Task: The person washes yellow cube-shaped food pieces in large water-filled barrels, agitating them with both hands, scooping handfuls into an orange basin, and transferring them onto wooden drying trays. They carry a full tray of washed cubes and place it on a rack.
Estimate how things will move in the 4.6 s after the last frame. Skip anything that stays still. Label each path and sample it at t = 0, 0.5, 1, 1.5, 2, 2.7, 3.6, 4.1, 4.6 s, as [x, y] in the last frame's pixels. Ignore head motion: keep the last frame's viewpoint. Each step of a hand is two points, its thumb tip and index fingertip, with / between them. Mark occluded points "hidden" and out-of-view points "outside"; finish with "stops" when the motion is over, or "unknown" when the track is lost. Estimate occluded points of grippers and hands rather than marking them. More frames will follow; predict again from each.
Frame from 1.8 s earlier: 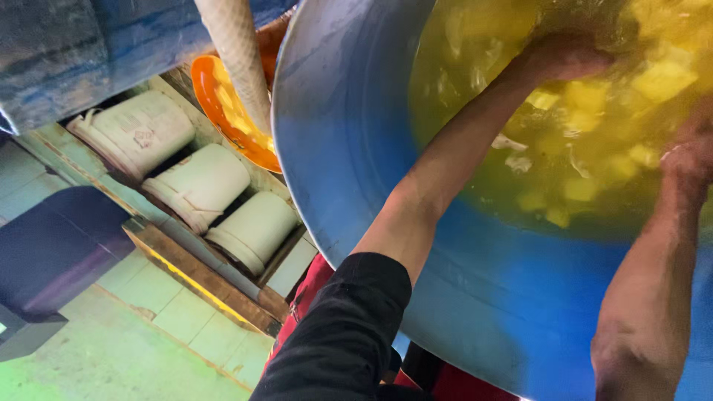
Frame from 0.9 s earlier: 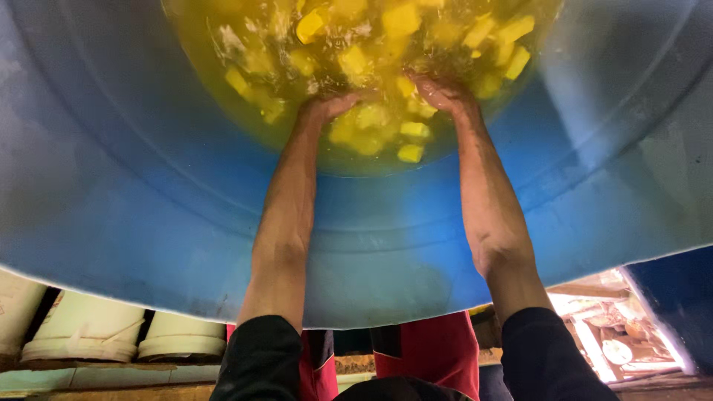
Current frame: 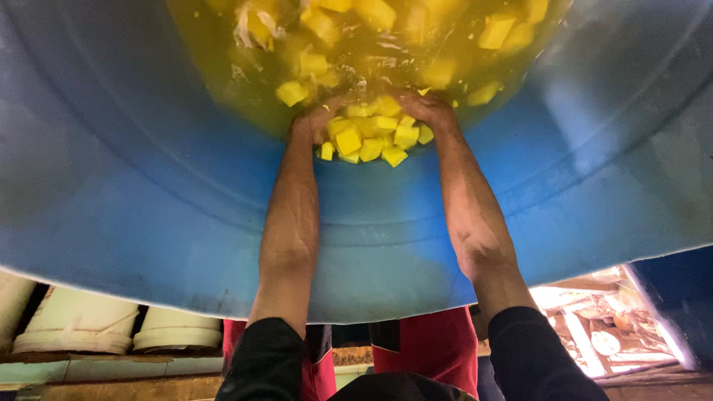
handful of yellow cubes: [373, 134] [372, 114] [373, 110] [152, 348] [68, 231] hidden hidden hidden hidden
pale green braided hose: outside outside outside outside outside outside outside [76, 8] outside
left hand: [359, 90]/[375, 105] [363, 69]/[386, 80] [371, 70]/[398, 67] [155, 335]/[187, 259] [73, 221]/[91, 208] [229, 115]/[226, 118] [153, 198]/[113, 209] [178, 165]/[161, 158] [163, 169]/[114, 155]
right hand: [389, 90]/[395, 87] [388, 63]/[383, 73] [407, 66]/[397, 69] [190, 304]/[184, 275] [76, 235]/[87, 194] [219, 266]/[216, 217] [70, 239]/outside [147, 96]/[130, 64] outside

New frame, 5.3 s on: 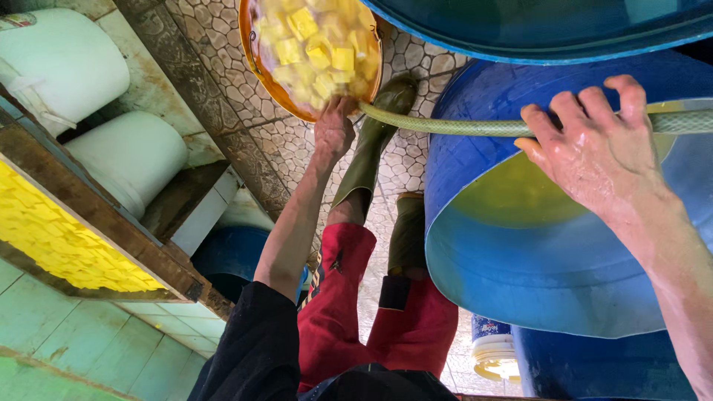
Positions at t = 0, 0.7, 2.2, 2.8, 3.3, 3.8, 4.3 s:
handful of yellow cubes: hidden hidden hidden hidden [435, 177] [437, 191] [445, 192]
pale green braided hose: [524, 128] [523, 137] [600, 142] stops
left hand: [343, 119]/[354, 102] [323, 106]/[326, 83] [499, 110]/[484, 84] [464, 130]/[444, 112] [444, 156]/[422, 147] [449, 164]/[438, 161] [461, 171]/[452, 182]
right hand: [524, 142]/[532, 109] [505, 149]/[514, 119] [534, 133]/[563, 139] [463, 158]/[469, 155] [461, 185]/[458, 180] [468, 186]/[455, 182] [468, 188]/[457, 180]

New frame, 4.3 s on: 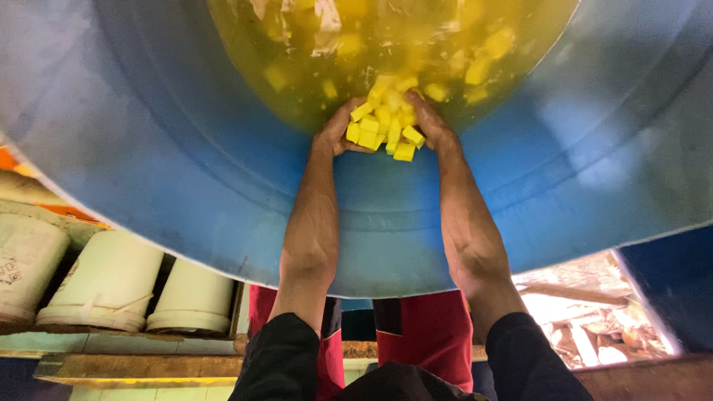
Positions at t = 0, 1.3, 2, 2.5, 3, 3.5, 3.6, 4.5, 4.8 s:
handful of yellow cubes: [384, 121] [140, 219] hidden hidden hidden hidden hidden hidden hidden
handful of yellow cubes: hidden hidden hidden hidden hidden [336, 83] [340, 92] [387, 133] [381, 178]
left hand: [366, 91]/[382, 105] [114, 219]/[141, 198] [127, 205]/[83, 198] outside outside [332, 67]/[306, 67] [333, 75]/[309, 75] [384, 110]/[391, 110] [358, 161]/[373, 154]
right hand: [406, 92]/[397, 91] [115, 203]/[129, 187] [212, 258]/[209, 225] [413, 26]/outside [340, 23]/[377, 6] [353, 68]/[353, 61] [358, 73]/[357, 74] [395, 113]/[397, 94] [375, 168]/[384, 130]

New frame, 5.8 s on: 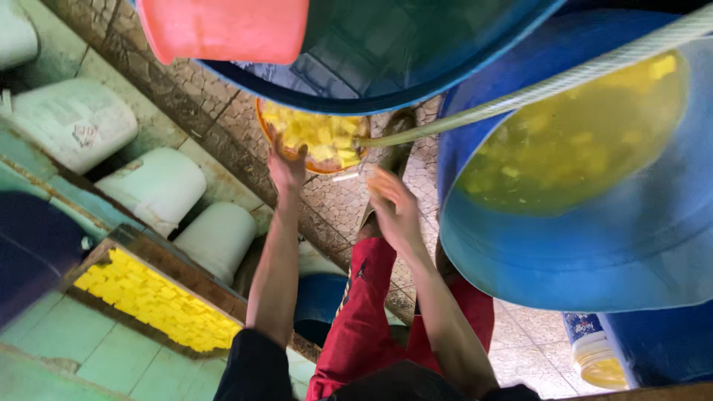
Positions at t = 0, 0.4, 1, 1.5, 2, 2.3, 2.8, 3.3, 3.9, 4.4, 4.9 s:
handful of yellow cubes: hidden hidden hidden hidden [459, 138] [459, 153] [508, 190] [333, 177] hidden hidden hidden
left hand: [308, 145]/[285, 129] [532, 182]/[529, 144] unknown
right hand: [377, 195]/[382, 172] [541, 182]/[561, 175] unknown

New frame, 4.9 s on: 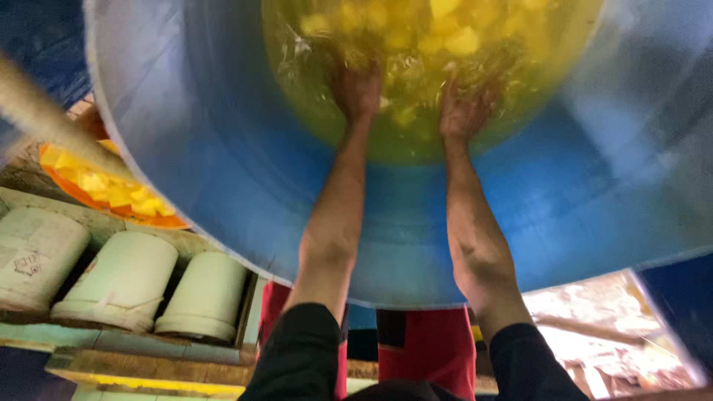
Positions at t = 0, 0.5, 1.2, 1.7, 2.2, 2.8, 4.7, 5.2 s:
handful of yellow cubes: hidden hidden [429, 145] [427, 182] [165, 235] [160, 182] hidden hidden
left hand: [379, 46]/[330, 32] [423, 109]/[412, 98] [431, 116]/[431, 121] [423, 162]/[432, 161] [145, 222]/[172, 205] [154, 189]/[144, 183] outside [377, 28]/[349, 12]
right hand: [451, 78]/[497, 72] [439, 108]/[451, 93] [441, 116]/[450, 118] [434, 160]/[433, 150] [145, 228]/[148, 199] [149, 179]/[138, 140] outside [375, 43]/[395, 39]

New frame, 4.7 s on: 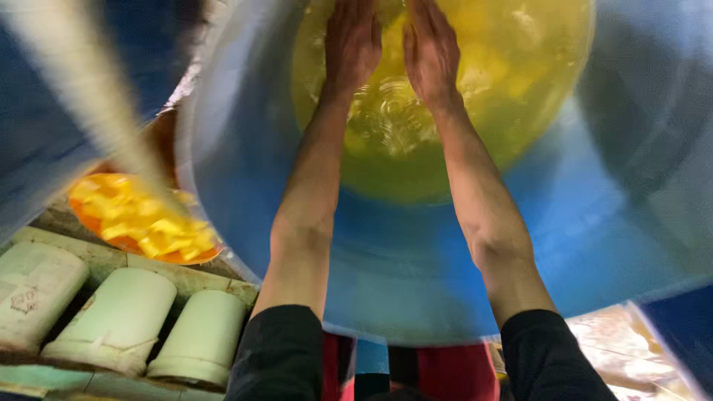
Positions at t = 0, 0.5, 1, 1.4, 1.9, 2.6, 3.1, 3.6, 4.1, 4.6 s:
handful of yellow cubes: hidden [378, 120] [375, 150] [411, 175] [230, 265] [197, 219] hidden hidden hidden hidden
left hand: [385, 12]/outside [388, 86]/[363, 73] [390, 119]/[385, 120] [405, 155]/[415, 152] [191, 258]/[207, 228] [183, 222]/[165, 214] [236, 233]/[235, 227] [210, 219]/[178, 218] [192, 217]/[169, 225] [382, 199]/[353, 164]
right hand: [409, 35]/[413, 6] [385, 98]/[401, 94] [397, 121]/[389, 125] [447, 152]/[433, 150] [241, 256]/[243, 234] [206, 223]/[205, 188] [243, 250]/[228, 226] [209, 184]/[185, 170] [136, 231]/[136, 203] [458, 163]/[478, 153]

